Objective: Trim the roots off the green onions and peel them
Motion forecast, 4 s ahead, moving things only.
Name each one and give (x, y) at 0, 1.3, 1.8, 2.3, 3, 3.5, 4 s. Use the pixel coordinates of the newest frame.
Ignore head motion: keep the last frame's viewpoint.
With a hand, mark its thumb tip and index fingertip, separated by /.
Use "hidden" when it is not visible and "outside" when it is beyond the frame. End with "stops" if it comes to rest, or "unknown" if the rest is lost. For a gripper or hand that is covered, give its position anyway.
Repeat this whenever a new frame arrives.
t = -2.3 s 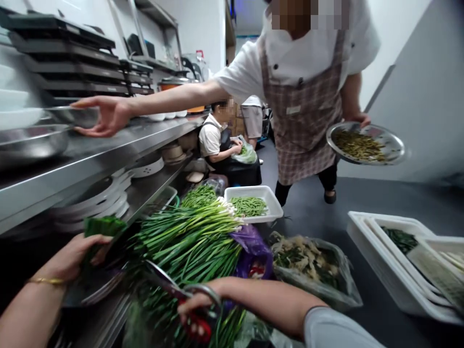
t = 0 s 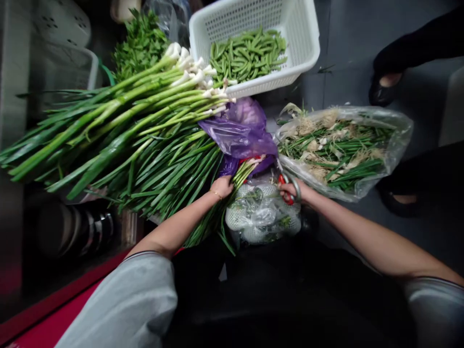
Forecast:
red and grey scissors: (286, 181) (329, 229) hidden hidden hidden (396, 226) (360, 205)
bunch of green onions: (233, 184) (141, 203) hidden hidden outside (294, 217) (288, 193)
left hand: (231, 185)/(231, 179) (144, 224)/(142, 211) unknown
right hand: (276, 190)/(278, 189) (329, 244)/(334, 241) unknown

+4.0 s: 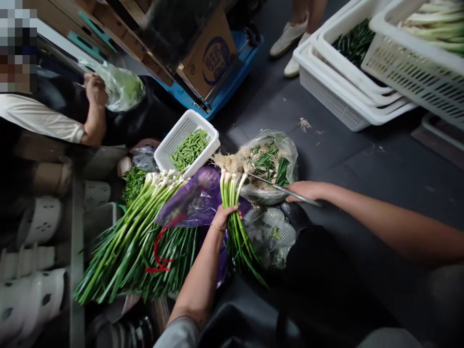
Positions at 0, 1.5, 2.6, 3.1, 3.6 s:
red and grey scissors: (286, 191) (285, 193) (291, 183) (291, 187) (295, 189)
right hand: (287, 200)/(293, 201) (278, 196)/(285, 201) (287, 188)/(297, 194) (287, 197)/(299, 198) (287, 195)/(293, 198)

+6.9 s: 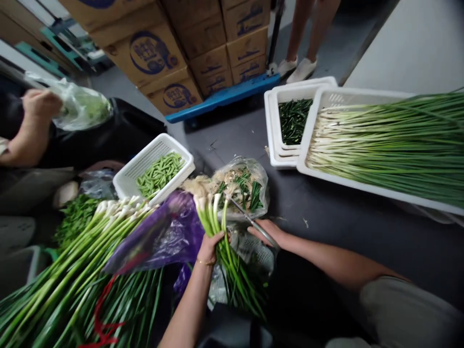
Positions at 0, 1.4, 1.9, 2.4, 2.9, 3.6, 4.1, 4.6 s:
red and grey scissors: (254, 224) (255, 215) (258, 209) (256, 212) (255, 217) (254, 223) (257, 204) (256, 212)
bunch of green onions: (220, 242) (216, 239) (209, 243) (212, 245) (208, 249) (209, 248) (209, 247) (215, 239)
left hand: (225, 231)/(225, 232) (228, 231)/(221, 229) (217, 237)/(216, 235) (219, 242)/(219, 240) (213, 246)/(216, 243) (211, 244)/(217, 241) (213, 242)/(216, 238) (224, 239)/(221, 233)
right hand: (249, 230)/(252, 232) (250, 219)/(256, 219) (253, 218)/(259, 217) (255, 216)/(260, 214) unknown

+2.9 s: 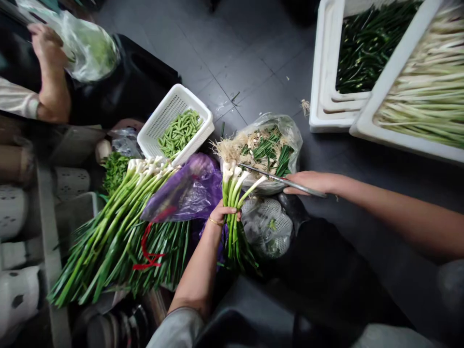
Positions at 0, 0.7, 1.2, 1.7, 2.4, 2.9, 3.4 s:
red and grey scissors: (285, 186) (282, 193) (289, 172) (286, 181) (291, 181) (294, 180) hidden
bunch of green onions: (232, 213) (233, 213) (232, 211) (238, 204) (230, 214) (235, 214) (241, 212)
left hand: (237, 211)/(240, 208) (235, 209)/(240, 207) (237, 207)/(239, 204) (247, 205)/(245, 199) (233, 218)/(236, 215) (238, 220)/(244, 215) (244, 221)/(249, 216)

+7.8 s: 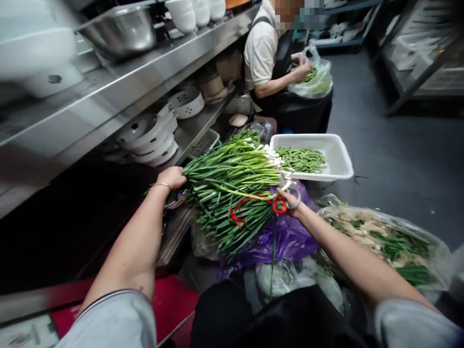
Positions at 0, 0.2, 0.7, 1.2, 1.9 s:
red and grey scissors: hidden (302, 189) (224, 213) (218, 220) (217, 207)
left hand: (185, 180)/(184, 177) (184, 181)/(186, 176) (183, 184)/(183, 182) (184, 180)/(185, 179) (187, 188)/(186, 188)

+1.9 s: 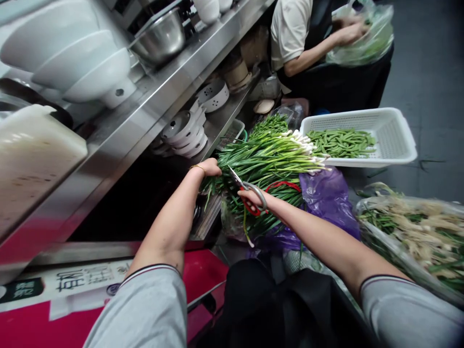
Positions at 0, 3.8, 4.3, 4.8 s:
red and grey scissors: (246, 193) hidden hidden (449, 264)
bunch of green onions: (265, 158) (253, 154) stops
single green onion: (246, 227) (246, 227) (240, 227) (231, 227)
left hand: (219, 176)/(219, 176) (326, 241)/(320, 242) unknown

